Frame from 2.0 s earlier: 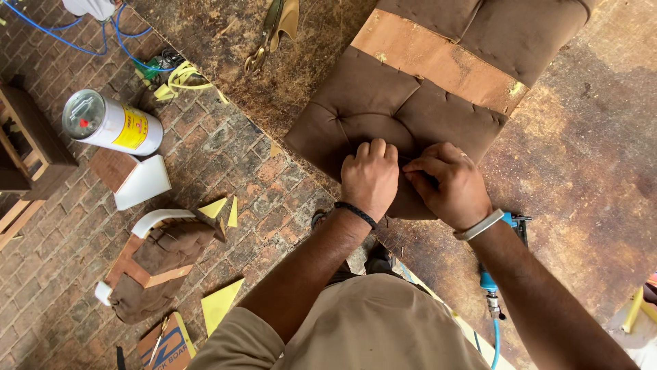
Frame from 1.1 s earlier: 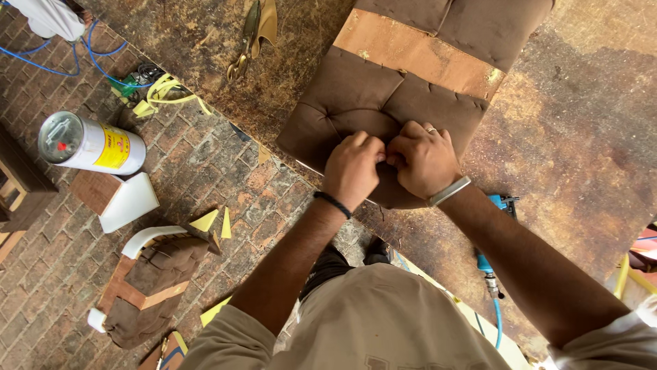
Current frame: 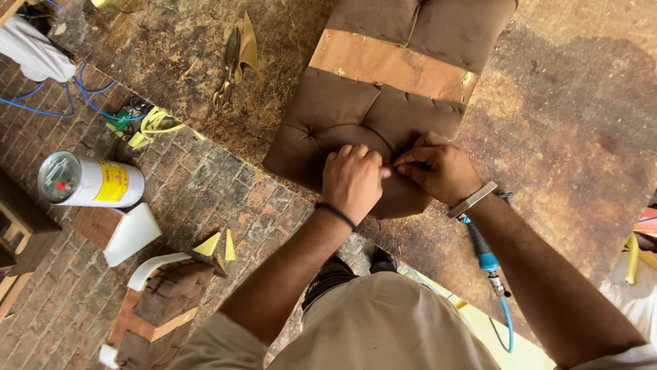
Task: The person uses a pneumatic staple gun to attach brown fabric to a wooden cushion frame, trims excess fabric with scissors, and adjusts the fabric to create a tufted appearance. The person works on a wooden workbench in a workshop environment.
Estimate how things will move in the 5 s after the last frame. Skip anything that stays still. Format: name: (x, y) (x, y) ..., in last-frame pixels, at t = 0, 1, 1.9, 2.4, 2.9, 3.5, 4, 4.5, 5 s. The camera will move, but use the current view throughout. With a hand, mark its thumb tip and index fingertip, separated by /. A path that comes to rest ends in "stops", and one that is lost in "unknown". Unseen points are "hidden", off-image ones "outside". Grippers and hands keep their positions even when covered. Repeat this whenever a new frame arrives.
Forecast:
brown tufted cushion on wooden frame: (393, 68) (396, 67) (392, 135) (386, 145) (401, 161) (395, 177) (402, 153) (399, 137) (394, 134)
left hand: (385, 170)/(376, 170) (358, 165)/(350, 165) (373, 311)/(378, 235) (354, 171)/(370, 162) (305, 55)/(321, 47) (291, 114)/(298, 98) (322, 153)/(316, 143) (310, 134)/(306, 128) (312, 125)/(303, 116)
right hand: (402, 172)/(399, 163) (407, 165)/(405, 161) (532, 155)/(555, 129) (525, 123)/(544, 121) (390, 177)/(443, 162) (348, 188)/(353, 178) (338, 160)/(334, 152) (330, 123)/(321, 118) (321, 117)/(312, 108)

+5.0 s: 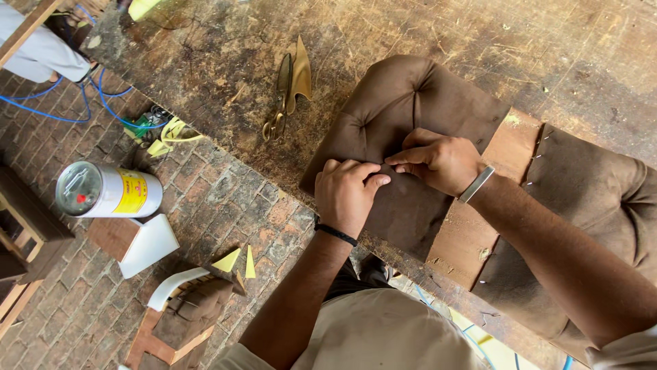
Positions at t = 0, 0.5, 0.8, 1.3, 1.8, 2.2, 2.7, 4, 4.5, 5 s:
brown tufted cushion on wooden frame: (488, 200) (485, 198) (487, 198) (486, 196) (485, 195) (484, 197) (484, 196) (485, 200) (492, 214) (489, 253)
left hand: (387, 178)/(376, 168) (382, 175)/(376, 168) (380, 164)/(377, 166) (405, 161)/(388, 160) (401, 149)/(391, 156) (401, 153)/(391, 158) (401, 156)/(390, 158) (358, 142)/(354, 121) (408, 117)/(413, 114) (424, 169)/(424, 164)
right hand: (397, 170)/(388, 160) (395, 161)/(394, 156) (406, 166)/(403, 156) (407, 166)/(409, 157) (406, 168)/(403, 155) (406, 165)/(410, 152) (407, 161)/(404, 155) (435, 142)/(442, 124) (436, 141)/(448, 137) (429, 183)/(442, 182)

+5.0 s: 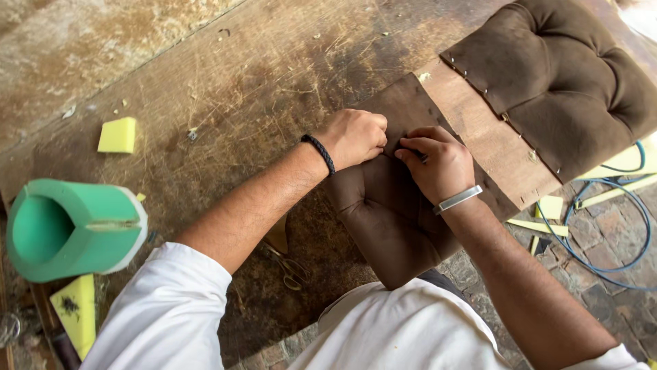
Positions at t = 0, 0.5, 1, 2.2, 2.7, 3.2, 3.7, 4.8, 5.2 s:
brown tufted cushion on wooden frame: (485, 134) (489, 137) (490, 142) (489, 136) (491, 133) (490, 135) (475, 123) (447, 116) (447, 117)
left hand: (380, 149)/(376, 146) (385, 152)/(383, 145) (395, 159)/(391, 163) (336, 140)/(333, 117) (335, 133)/(332, 111) (335, 132)/(332, 111) (423, 189)/(403, 198) (372, 162)/(370, 169) (365, 175)/(345, 166)
right hand: (399, 151)/(404, 140) (397, 155)/(410, 149) (415, 173)/(418, 163) (374, 165)/(368, 144) (379, 173)/(370, 155) (425, 240)/(416, 222) (420, 153)/(410, 151) (378, 163)/(374, 159) (374, 152)/(368, 145)

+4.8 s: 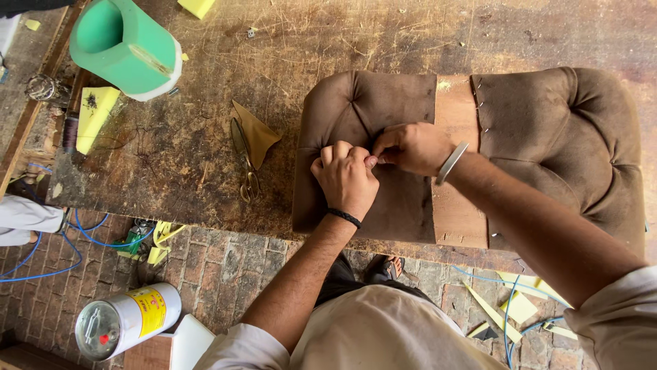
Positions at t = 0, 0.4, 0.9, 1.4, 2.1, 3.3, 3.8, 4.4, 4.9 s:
brown tufted cushion on wooden frame: (460, 159) (458, 159) (451, 155) (436, 154) (459, 159) (454, 143) (453, 157) (426, 334) outside
left hand: (371, 156)/(365, 161) (355, 161)/(343, 142) (340, 164)/(346, 156) (351, 189)/(336, 157) (310, 137)/(298, 113) (279, 115)/(283, 108) (315, 107)/(318, 101) (357, 139)/(378, 136) (417, 369)/outside
right hand: (377, 161)/(377, 156) (377, 148)/(376, 139) (368, 187)/(377, 150) (364, 179)/(372, 137) (601, 99)/(622, 118) (638, 198)/(625, 180) (596, 145)/(619, 166) outside outside

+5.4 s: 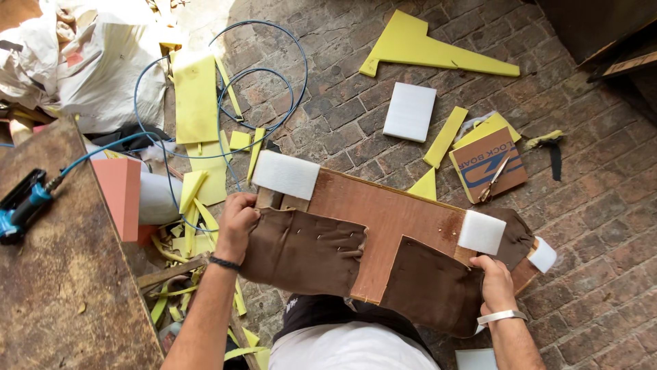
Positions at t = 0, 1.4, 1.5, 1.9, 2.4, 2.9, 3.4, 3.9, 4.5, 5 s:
brown tufted cushion on wooden frame: (380, 245) (370, 144) (361, 138) stops
left hand: (253, 211)/(259, 202) (325, 173)/(323, 165) (326, 175)/(327, 172) (317, 189)/(317, 188) (304, 293)/(302, 290) (307, 343)/(305, 341) (228, 309)/(229, 303) (155, 335)/(142, 336) outside outside
right hand: (477, 259)/(474, 258) (391, 189)/(400, 189) (382, 191)/(387, 192) (359, 192)/(363, 193) (392, 191)/(395, 190) (334, 180)/(338, 178) (306, 211)/(309, 208) (220, 190)/(218, 190) outside outside

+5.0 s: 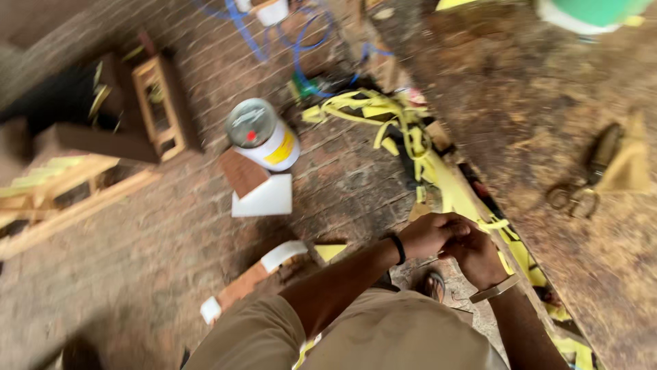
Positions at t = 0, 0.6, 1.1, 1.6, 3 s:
large brass-handled scissors: (589, 175) (589, 175) (589, 175) (589, 175) (576, 205)
left hand: (465, 229)/(472, 228) (389, 237)/(386, 230) (409, 226)/(413, 216) (429, 199)/(434, 184) (533, 187)/(532, 182)
right hand: (449, 246)/(444, 231) (394, 254)/(382, 245) (404, 251)/(393, 238) (415, 222)/(413, 202) (533, 227)/(567, 223)

